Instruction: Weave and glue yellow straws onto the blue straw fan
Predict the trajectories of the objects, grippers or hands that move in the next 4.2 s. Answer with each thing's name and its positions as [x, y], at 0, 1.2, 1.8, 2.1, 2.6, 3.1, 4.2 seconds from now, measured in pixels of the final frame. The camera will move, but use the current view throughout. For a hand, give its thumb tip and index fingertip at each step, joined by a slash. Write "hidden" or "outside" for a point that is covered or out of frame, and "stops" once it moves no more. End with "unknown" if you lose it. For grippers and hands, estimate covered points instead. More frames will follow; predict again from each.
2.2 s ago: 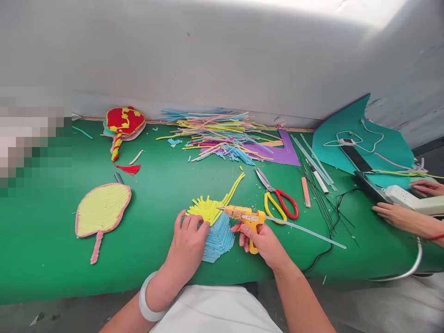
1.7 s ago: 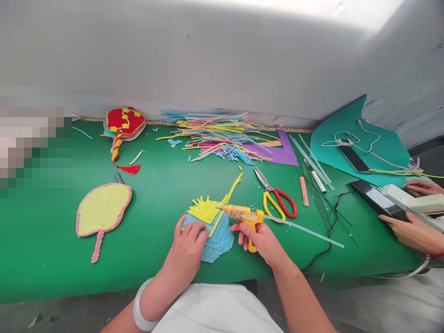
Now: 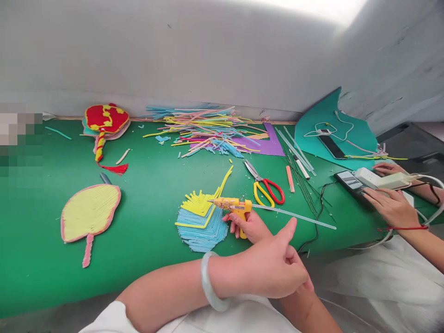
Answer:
yellow hot glue gun: [236, 206] [234, 199] [244, 209] [235, 207] [240, 214] [221, 223] [202, 217]
bent yellow straw: [210, 216] [210, 216] [210, 216] [210, 216] [209, 216] [218, 209] [220, 206]
left hand: [299, 273]/[309, 224] [244, 220]/[244, 223] [250, 231]/[255, 230] [242, 232]/[250, 235] [207, 239]/[211, 225] [207, 245]/[213, 235] [216, 270]/[212, 237]
right hand: [228, 212]/[224, 219] [258, 217]/[250, 203] [290, 168]/[299, 163] [271, 215]/[261, 193] [228, 219]/[219, 223] [212, 232]/[209, 238] [196, 223]/[204, 228]

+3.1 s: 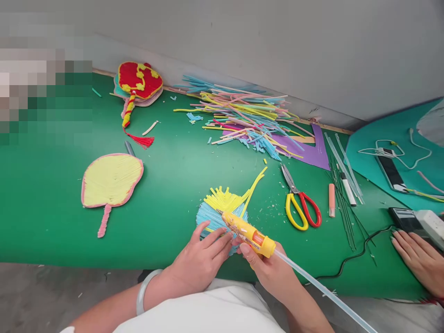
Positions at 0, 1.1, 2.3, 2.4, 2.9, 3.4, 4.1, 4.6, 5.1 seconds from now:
yellow hot glue gun: [250, 235] [228, 221] [233, 227] [234, 227] [237, 230] [240, 234] [242, 237] [246, 241] [248, 243]
left hand: [226, 252]/[234, 243] [229, 280]/[231, 243] [231, 280]/[230, 243] [231, 280]/[230, 243] [232, 280]/[229, 244] [231, 282]/[230, 243] stops
right hand: [240, 244]/[232, 246] [221, 227]/[227, 233] [227, 233]/[231, 240] [227, 234]/[230, 239] [230, 238]/[231, 242] [233, 241]/[238, 249] [235, 242]/[240, 253] [240, 246]/[245, 257] [241, 247]/[246, 258]

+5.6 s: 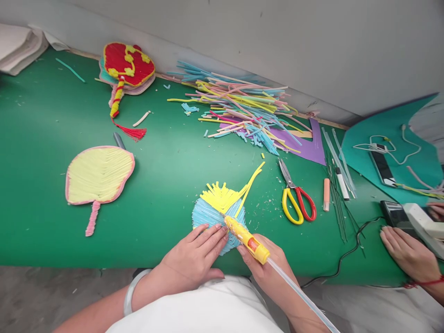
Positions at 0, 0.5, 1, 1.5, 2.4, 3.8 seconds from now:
yellow hot glue gun: [248, 240] [253, 240] [256, 239] [256, 237] [262, 232] [269, 223]
right hand: [242, 244]/[247, 257] [246, 244]/[251, 256] [248, 244]/[250, 253] [248, 241]/[249, 248] [252, 235]/[252, 245] [257, 226]/[260, 242]

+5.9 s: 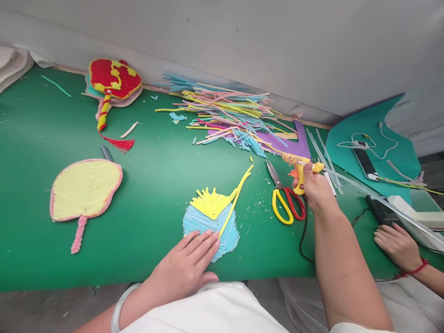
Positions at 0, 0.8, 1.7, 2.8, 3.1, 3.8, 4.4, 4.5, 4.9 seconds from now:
bent yellow straw: [226, 222] [224, 226] [223, 212] [224, 210] stops
left hand: [218, 276]/[219, 243] [199, 256]/[211, 247] [209, 264]/[214, 251] [209, 244]/[214, 227] [210, 243]/[214, 225] stops
right hand: [308, 162]/[294, 177] [300, 176]/[306, 163] [217, 222]/[214, 223] [250, 192]/[244, 194] [251, 192]/[245, 194] [250, 189]/[243, 190] [246, 186]/[240, 186] [246, 185]/[241, 186] [235, 202]/[236, 199]

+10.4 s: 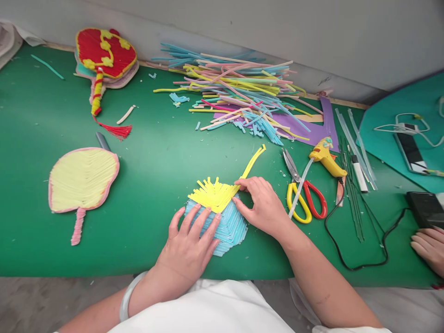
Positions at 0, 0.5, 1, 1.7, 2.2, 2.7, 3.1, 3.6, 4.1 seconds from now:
right hand: [237, 198]/[235, 187] [236, 198]/[234, 188] [234, 198]/[230, 198] [233, 198]/[229, 198] [232, 198]/[228, 199] [232, 198]/[229, 199] [232, 198]/[229, 199] [235, 197]/[229, 197] [238, 194]/[232, 193]

